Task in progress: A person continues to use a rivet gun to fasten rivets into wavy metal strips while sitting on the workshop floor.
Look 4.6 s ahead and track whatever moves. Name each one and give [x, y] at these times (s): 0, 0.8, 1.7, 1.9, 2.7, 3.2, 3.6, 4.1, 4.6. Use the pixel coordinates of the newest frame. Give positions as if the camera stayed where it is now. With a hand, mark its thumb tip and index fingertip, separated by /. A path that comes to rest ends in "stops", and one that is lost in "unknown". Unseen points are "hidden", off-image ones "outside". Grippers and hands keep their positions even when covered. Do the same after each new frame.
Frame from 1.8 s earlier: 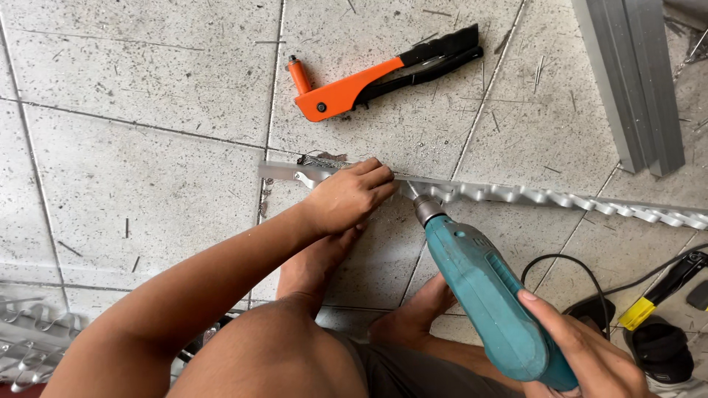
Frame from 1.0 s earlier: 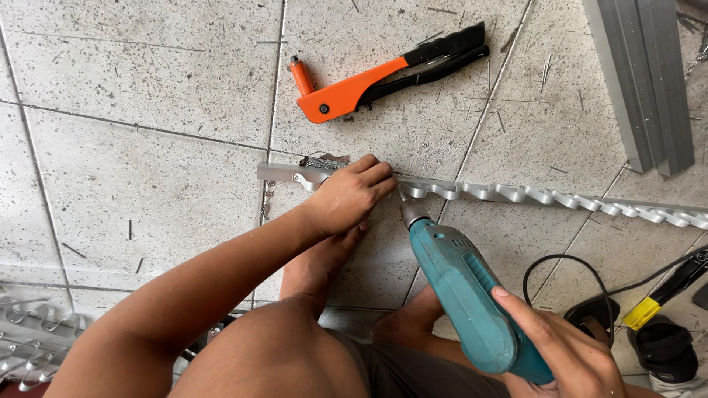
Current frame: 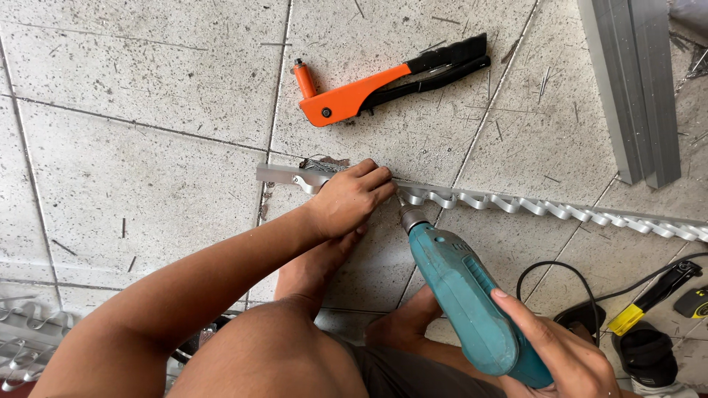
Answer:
teal electric drill: [467, 296] [465, 295] [439, 286] [434, 292] [431, 296] [432, 286] [519, 306] [485, 315] [472, 309]
aluminium bar with wavy metal strip: [509, 202] [513, 204] [516, 198] [516, 201] [524, 202] [523, 204] [533, 205] [534, 207] [528, 205]
left hand: [381, 195]/[383, 193] [384, 194]/[384, 192] [386, 179]/[383, 181] [386, 179]/[383, 181] [383, 180]/[384, 181] [381, 183]/[383, 181] [410, 191]/[427, 175] [401, 209]/[401, 192] [398, 214]/[393, 194]
right hand: [514, 341]/[501, 297] [507, 346]/[495, 291] [438, 361]/[454, 268] [458, 350]/[447, 275] [470, 381]/[440, 278] [463, 353]/[452, 268] [546, 383]/[553, 301] [532, 357]/[520, 312] [524, 353]/[501, 310]

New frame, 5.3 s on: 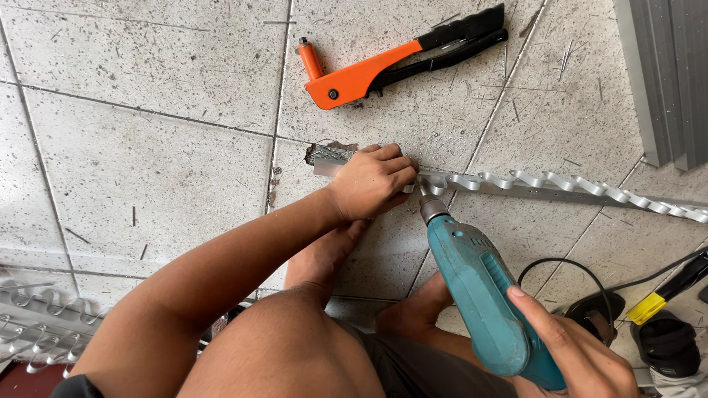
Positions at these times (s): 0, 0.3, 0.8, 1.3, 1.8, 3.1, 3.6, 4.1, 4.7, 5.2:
teal electric drill: [482, 291] [484, 289] [468, 290] [467, 290] [477, 288] [473, 277] [501, 309] [503, 299] [465, 288] [479, 272]
left hand: [408, 196]/[403, 180] [407, 196]/[402, 180] [413, 181]/[408, 172] [409, 166]/[405, 170] [409, 165]/[405, 170] [413, 167]/[405, 169] [415, 173]/[411, 170] [386, 188]/[384, 176] [387, 192]/[383, 176] [381, 172]/[392, 161]
right hand: [531, 326]/[513, 293] [530, 331]/[516, 285] [515, 355]/[491, 263] [479, 343]/[482, 260] [543, 354]/[500, 259] [499, 323]/[486, 254] [524, 394]/[536, 296] [529, 383]/[536, 293] [510, 333]/[482, 284] [502, 339]/[494, 246]

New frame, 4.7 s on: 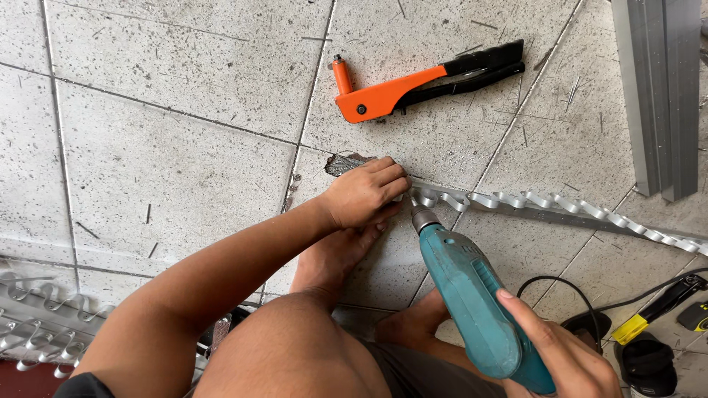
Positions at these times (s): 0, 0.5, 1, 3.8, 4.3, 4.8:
teal electric drill: [473, 301] [486, 285] [451, 295] [680, 392] stops
aluminium bar with wavy metal strip: [559, 207] [564, 206] [566, 201] outside outside outside
left hand: [403, 204]/[400, 188] [400, 185]/[410, 175] [400, 185]/[412, 172] [433, 207]/[431, 190] [287, 95]/[239, 88] [113, 160]/[93, 178]
right hand: [527, 343]/[505, 296] [516, 349]/[511, 261] [483, 356]/[473, 275] unknown

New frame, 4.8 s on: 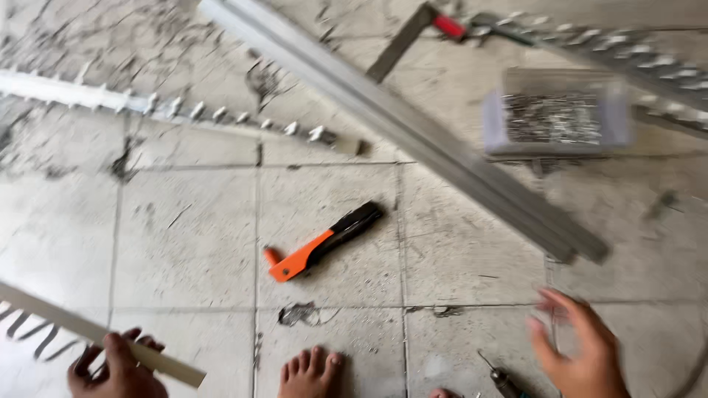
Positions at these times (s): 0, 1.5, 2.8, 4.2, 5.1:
orange and black rivet gun: [322, 244] [322, 244] [322, 244] [330, 371] [366, 371]
aluminium bar with wavy metal strip: [50, 323] [107, 305] [191, 309] [193, 297] [193, 297]
small silver rivet: hidden hidden hidden [556, 119] [512, 134]
left hand: [108, 332]/[98, 348] [293, 302]/[288, 318] [298, 295]/[309, 283] [319, 363]/[307, 343] [379, 387]/[359, 370]
right hand: [501, 367]/[488, 331] [476, 330]/[471, 288] [435, 319]/[438, 299] [553, 123]/[550, 115] [518, 137]/[515, 142]

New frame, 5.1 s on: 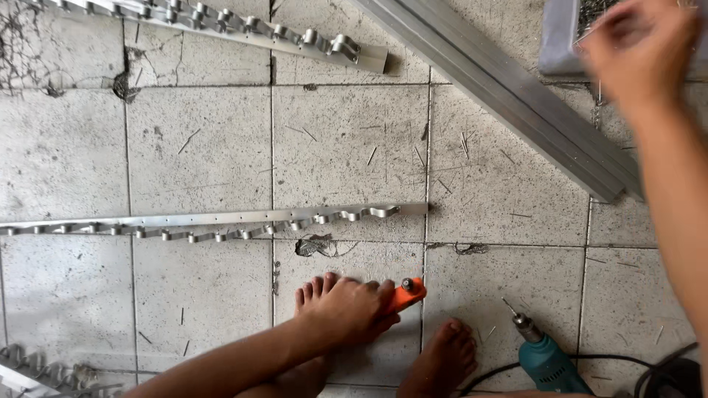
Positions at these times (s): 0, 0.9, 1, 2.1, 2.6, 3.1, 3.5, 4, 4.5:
orange and black rivet gun: [387, 303] [375, 311] [375, 307] [443, 260] [446, 254] [461, 254] [468, 253] [461, 248] [469, 256]
aluminium bar with wavy metal strip: [194, 224] [194, 224] [194, 224] [213, 222] [213, 223] [219, 225] [227, 225] [226, 220] [228, 218]
small silver rivet: [592, 40] [395, 273] [395, 266] hidden hidden hidden hidden hidden hidden
left hand: [399, 319]/[379, 302] [377, 316]/[359, 304] [375, 307]/[356, 297] [355, 218]/[362, 204] [359, 217]/[357, 209] [350, 214]/[347, 210] stops
right hand: [599, 44]/[593, 50] [396, 282]/[395, 277] [400, 291]/[402, 261] [441, 291]/[426, 296] [444, 278]/[460, 306] [457, 275]/[479, 274] [468, 272]/[481, 301] [459, 276]/[479, 289] [469, 284]/[457, 324]

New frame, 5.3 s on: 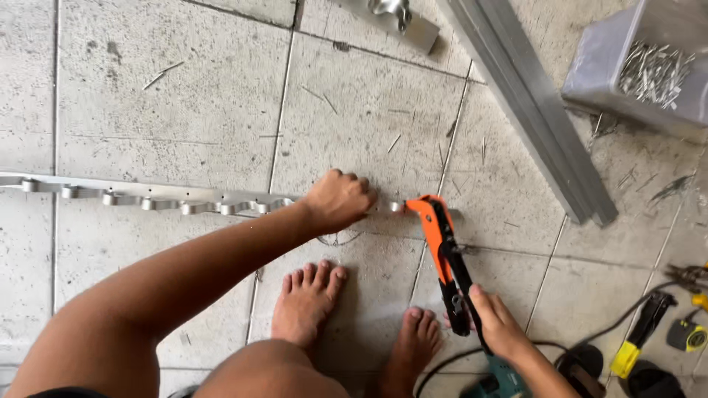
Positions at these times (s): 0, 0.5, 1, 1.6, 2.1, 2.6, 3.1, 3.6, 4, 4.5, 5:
orange and black rivet gun: [447, 256] [448, 272] [450, 268] [449, 265] [447, 279] [444, 267] [445, 268] [449, 273] [446, 242] [488, 282] [396, 259]
aluminium bar with wavy metal strip: [199, 199] [216, 199] [217, 194] [232, 198] stops
left hand: [361, 201]/[358, 194] [373, 213]/[394, 197] [370, 212]/[385, 203] [401, 258]/[410, 235] [449, 228]/[447, 251] [437, 216]/[448, 248] [441, 219]/[449, 250] [444, 214]/[451, 246] [443, 196]/[449, 224] [501, 291]/[489, 230] [408, 276]/[387, 235]
right hand: [470, 286]/[446, 308] [466, 314]/[446, 309] [470, 318]/[465, 315] [471, 299]/[457, 325] [455, 341]/[458, 339] [438, 314]/[441, 302] [433, 318]/[438, 303] [450, 328]/[445, 314] [431, 287]/[451, 293] [541, 366]/[520, 343] [615, 68]/[622, 54]

